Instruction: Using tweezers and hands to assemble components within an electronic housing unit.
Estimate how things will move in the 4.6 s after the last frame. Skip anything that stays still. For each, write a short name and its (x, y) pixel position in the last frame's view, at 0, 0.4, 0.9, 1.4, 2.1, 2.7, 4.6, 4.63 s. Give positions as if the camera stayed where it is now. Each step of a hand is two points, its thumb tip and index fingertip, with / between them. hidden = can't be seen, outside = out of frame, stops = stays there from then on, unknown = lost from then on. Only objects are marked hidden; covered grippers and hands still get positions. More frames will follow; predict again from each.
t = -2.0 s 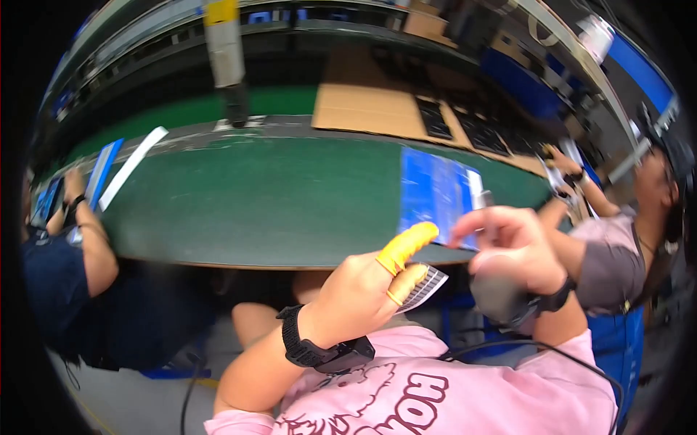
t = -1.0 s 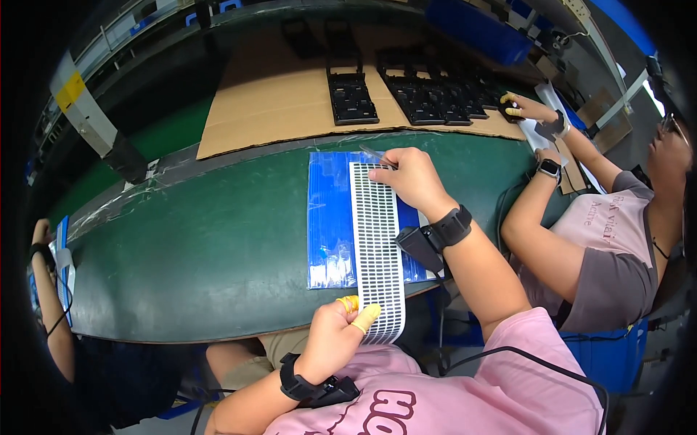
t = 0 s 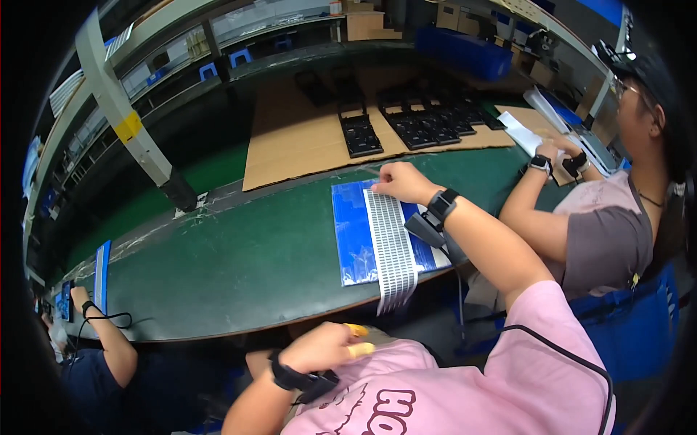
white sheet of black adhesive pads: (391, 248) (393, 259) (393, 259) (384, 247) (383, 262) stops
metal tweezers: (372, 171) (390, 169) (377, 167) (358, 196) (427, 241) (404, 193) (436, 180) (436, 180)
blue taped board: (383, 232) (383, 232) (383, 232) (383, 232) (376, 257) (382, 270) stops
black plastic housing frame: hidden hidden hidden hidden (309, 136) (275, 145) (342, 153) (343, 152)
left hand: (370, 346)/(360, 335) (253, 276)/(248, 262) (271, 291)/(237, 272) (274, 293)/(238, 270) (325, 226)/(328, 208) (261, 130)/(266, 134) (306, 178)/(309, 177) (308, 178)/(310, 177)
right hand: (375, 191)/(387, 187) (391, 184)/(401, 181) (384, 178)/(386, 179) (345, 142)/(351, 136) (426, 244)/(430, 234) (411, 185)/(390, 200) (414, 184)/(431, 182) (415, 183)/(431, 182)

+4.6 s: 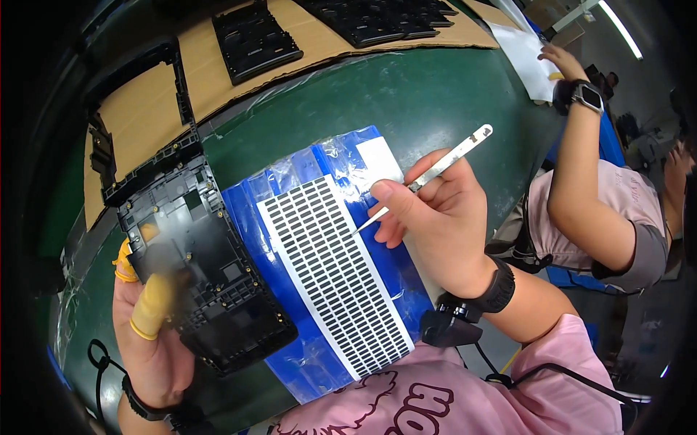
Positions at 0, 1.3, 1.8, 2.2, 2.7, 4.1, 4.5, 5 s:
metal tweezers: (425, 178) (238, 333) (244, 316) (260, 311) (402, 215) (391, 217) (386, 217) (218, 306)
black plastic housing frame: (182, 223) (107, 286) (113, 283) (116, 290) (64, 283) (97, 289) (106, 283) (130, 284)
left hand: (146, 276)/(152, 227) (118, 305)/(146, 240) (119, 306)/(149, 242) (190, 366)/(153, 253) (95, 328)/(90, 226) (131, 317)/(122, 236) (134, 318)/(127, 242) (147, 330)/(142, 251)
right hand: (380, 188)/(410, 175) (217, 347)/(224, 307) (224, 329)/(228, 298) (231, 326)/(239, 302) (376, 212)/(383, 205) (363, 212)/(367, 202) (358, 217)/(363, 209) (202, 306)/(205, 270)

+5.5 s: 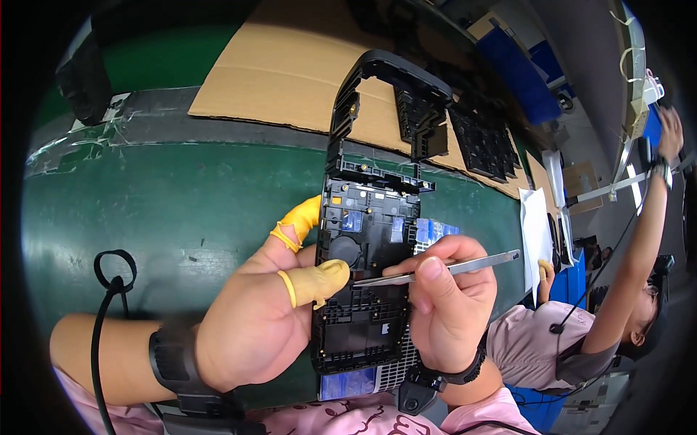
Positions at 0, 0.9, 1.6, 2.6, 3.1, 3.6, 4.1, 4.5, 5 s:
metal tweezers: (438, 271) (495, 283) (509, 309) (478, 285) (472, 283) (472, 285) (463, 305) (464, 297) (473, 277)
black plastic housing frame: (372, 220) (360, 228) (148, 40) hidden hidden hidden hidden hidden hidden
black plastic housing frame: (415, 117) (415, 117) (415, 117) (361, 94) (380, 184) (393, 198) (401, 221) (407, 216) (416, 207)
left hand: (345, 269)/(343, 201) (340, 276)/(342, 199) outside (328, 46)/(333, 58) (258, 103)/(289, 113) (342, 169)/(361, 158) (378, 215)/(377, 196) (391, 217)/(389, 196) unknown
right hand: (428, 268)/(437, 248) (512, 274)/(508, 259) (513, 306)/(504, 292) (464, 279)/(472, 268) (457, 279)/(462, 268) (463, 284)/(469, 270) (438, 315)/(453, 274) (443, 303)/(453, 267) (451, 280)/(459, 254)

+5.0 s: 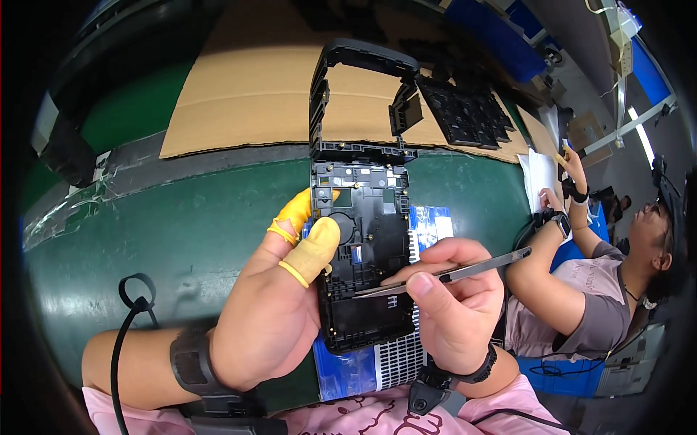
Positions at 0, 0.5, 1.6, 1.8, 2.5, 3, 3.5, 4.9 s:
metal tweezers: (443, 276) (453, 268) (471, 258) (508, 245) (466, 277) (467, 276) (473, 280) (509, 244)
black plastic housing frame: (359, 213) (374, 197) (376, 200) (376, 194) (383, 195) (385, 195) (387, 198) (366, 182)
right hand: (416, 283)/(425, 251) (428, 276)/(437, 244) (458, 257)/(469, 231) (506, 244)/(510, 228) (445, 289)/(453, 267) (442, 283)/(448, 264) (443, 288)/(453, 269) (501, 238)/(506, 214)

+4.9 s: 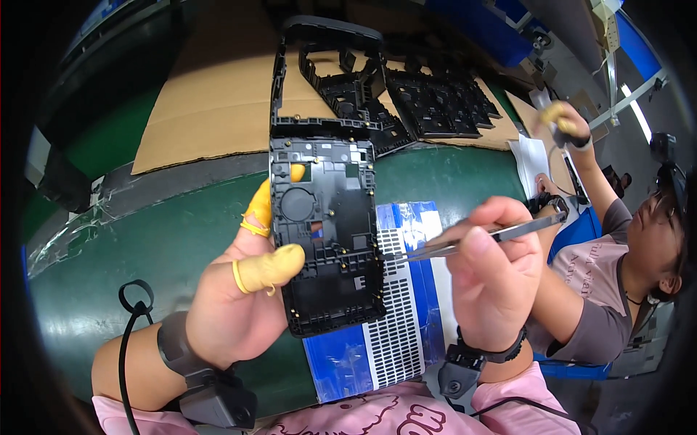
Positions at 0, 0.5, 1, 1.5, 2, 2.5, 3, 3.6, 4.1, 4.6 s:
metal tweezers: (477, 240) (421, 241) (422, 244) (471, 224) (504, 250) (511, 262) (462, 257) (442, 254) (440, 285) (406, 285)
black plastic housing frame: (326, 185) (346, 199) (346, 201) (318, 205) (112, 143) (112, 143) hidden hidden hidden hidden
black plastic housing frame: (354, 100) (354, 100) (354, 100) (354, 100) (354, 100) (354, 100) (366, 111) (382, 209) (317, 225) (304, 234)
left hand: (304, 250)/(306, 174) (316, 310)/(318, 195) (321, 314)/(318, 195) (295, 249)/(297, 197) (130, 68)/(115, 58) (178, 119)/(152, 100) (327, 88)/(313, 85) (231, 182)/(247, 156) (272, 223)/(284, 189) (276, 235)/(287, 196)
right hand: (465, 235)/(473, 207) (389, 248)/(400, 214) (389, 254)/(397, 221) (452, 227)/(461, 200) (503, 248)/(508, 235) (508, 253)/(512, 241) (435, 261)/(438, 248) (421, 255)/(424, 245) (422, 294)/(428, 267) (375, 297)/(379, 269)

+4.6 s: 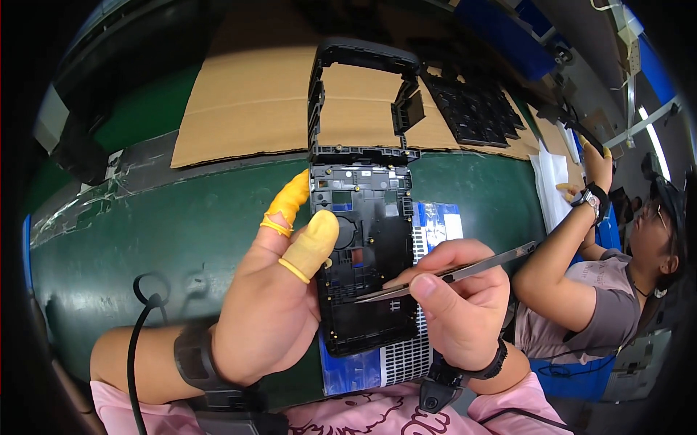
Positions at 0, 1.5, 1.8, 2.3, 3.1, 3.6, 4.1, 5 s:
metal tweezers: (446, 277) (470, 254) (467, 254) (487, 267) (438, 247) (439, 243) (528, 266) (473, 271)
black plastic housing frame: (363, 207) (324, 174) (320, 176) (333, 192) (355, 202) (356, 200) (302, 136) (117, 110)
left hand: (323, 210)/(329, 177) (267, 154)/(297, 131) (259, 158)/(287, 134) (291, 185)/(310, 161) (318, 210)/(333, 181) (317, 205)/(331, 181) (284, 154)/(284, 103) (357, 87)/(335, 82)
right hand: (414, 289)/(419, 260) (447, 253)/(450, 242) (444, 254)/(448, 243) (469, 270)/(474, 251) (416, 250)/(426, 224) (414, 247)/(422, 222) (534, 264)/(538, 247) (453, 271)/(447, 263)

